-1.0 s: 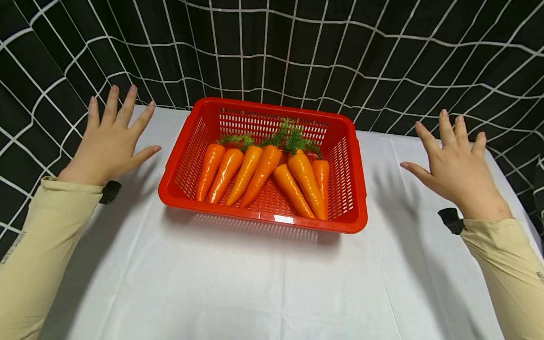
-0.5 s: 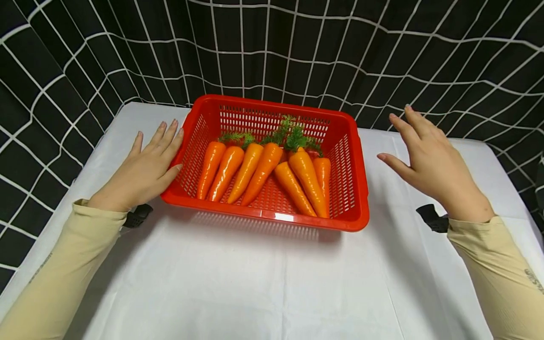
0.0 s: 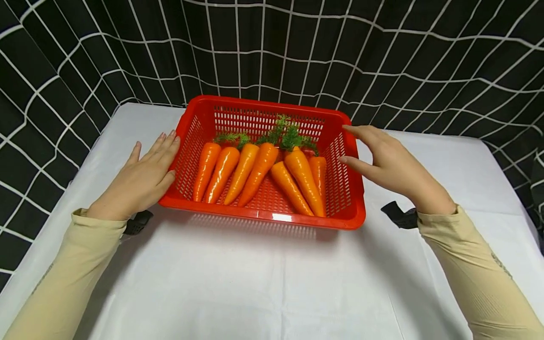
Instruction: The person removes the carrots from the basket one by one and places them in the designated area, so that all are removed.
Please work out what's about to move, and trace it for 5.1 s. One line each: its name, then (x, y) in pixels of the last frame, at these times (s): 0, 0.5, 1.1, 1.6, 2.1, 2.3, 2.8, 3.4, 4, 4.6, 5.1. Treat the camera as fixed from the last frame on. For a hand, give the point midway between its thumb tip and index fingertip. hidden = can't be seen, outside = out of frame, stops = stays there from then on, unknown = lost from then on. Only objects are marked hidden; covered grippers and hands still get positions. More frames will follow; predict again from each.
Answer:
light orange carrot: (303, 177) (303, 177) (303, 177) (303, 177) (292, 176) (292, 176) (291, 175) (327, 164) (356, 148) (409, 134) (391, 153)
right hand: (347, 147) (320, 155) (316, 138) (302, 144) (298, 153) (296, 160) (294, 158) (338, 147) (370, 139) (428, 124) (403, 138)

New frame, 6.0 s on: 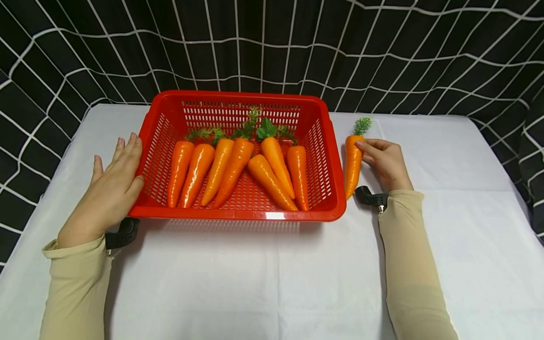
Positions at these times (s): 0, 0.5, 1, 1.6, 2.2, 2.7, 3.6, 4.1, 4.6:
light orange carrot: (354, 161) (347, 160) (344, 158) (344, 157) (338, 154) stops
right hand: (359, 145) (364, 152) (349, 160) (353, 156) (363, 143) (357, 124) (302, 110) (269, 116) (263, 136)

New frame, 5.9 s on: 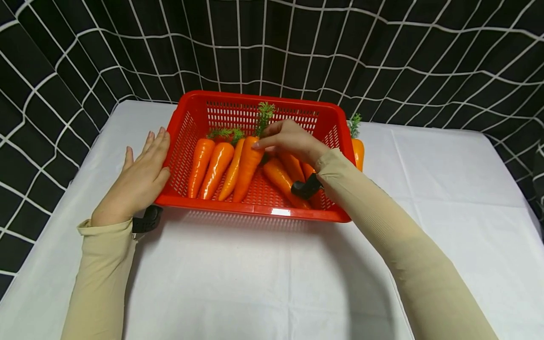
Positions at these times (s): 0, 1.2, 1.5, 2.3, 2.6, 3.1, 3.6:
dark orange carrot: (248, 165) (242, 167) (242, 157) (300, 121) (328, 114) (361, 123) (386, 126)
right hand: (269, 148) (259, 167) (257, 156) (310, 128) (332, 121) (359, 123) (386, 122)

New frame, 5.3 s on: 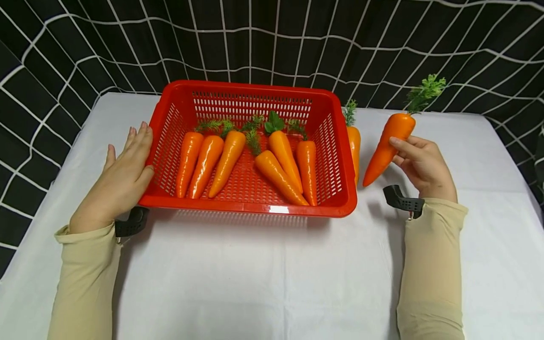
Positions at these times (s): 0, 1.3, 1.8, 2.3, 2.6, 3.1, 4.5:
dark orange carrot: (389, 144) (374, 154) (369, 154) stops
right hand: (390, 142) (380, 156) (376, 157) (379, 158) (381, 158) (384, 156) (376, 135)

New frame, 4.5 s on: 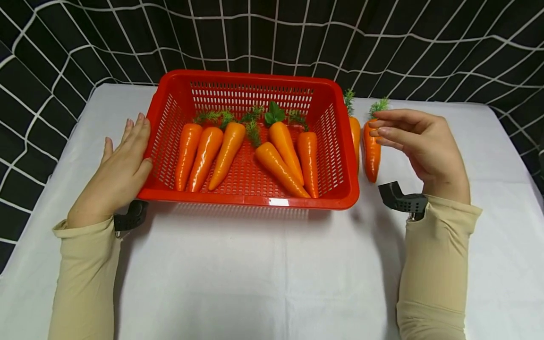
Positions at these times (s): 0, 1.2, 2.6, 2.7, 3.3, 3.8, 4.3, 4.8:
light orange carrot: (279, 168) (279, 168) (273, 172) (271, 175) (263, 187) (260, 185) (263, 173) (290, 157)
right hand: (379, 126) (301, 122) (282, 159) (279, 163) (276, 186) (275, 184) (275, 170) (301, 154)

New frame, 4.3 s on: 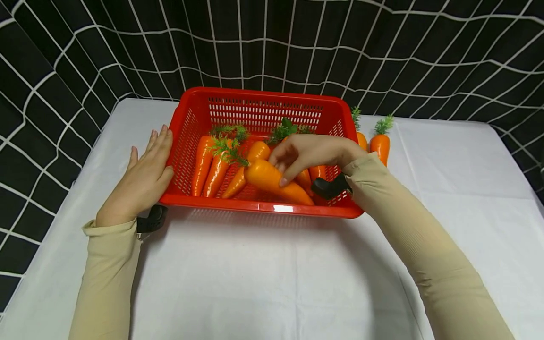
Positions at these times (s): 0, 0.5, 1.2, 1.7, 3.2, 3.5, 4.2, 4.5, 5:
light orange carrot: (275, 181) (302, 166) (336, 161) (362, 151) (414, 148) (405, 155) (395, 160) stops
right hand: (287, 179) (312, 164) (343, 162) (368, 155) (418, 150) (409, 156) (399, 159) (397, 159) (399, 165)

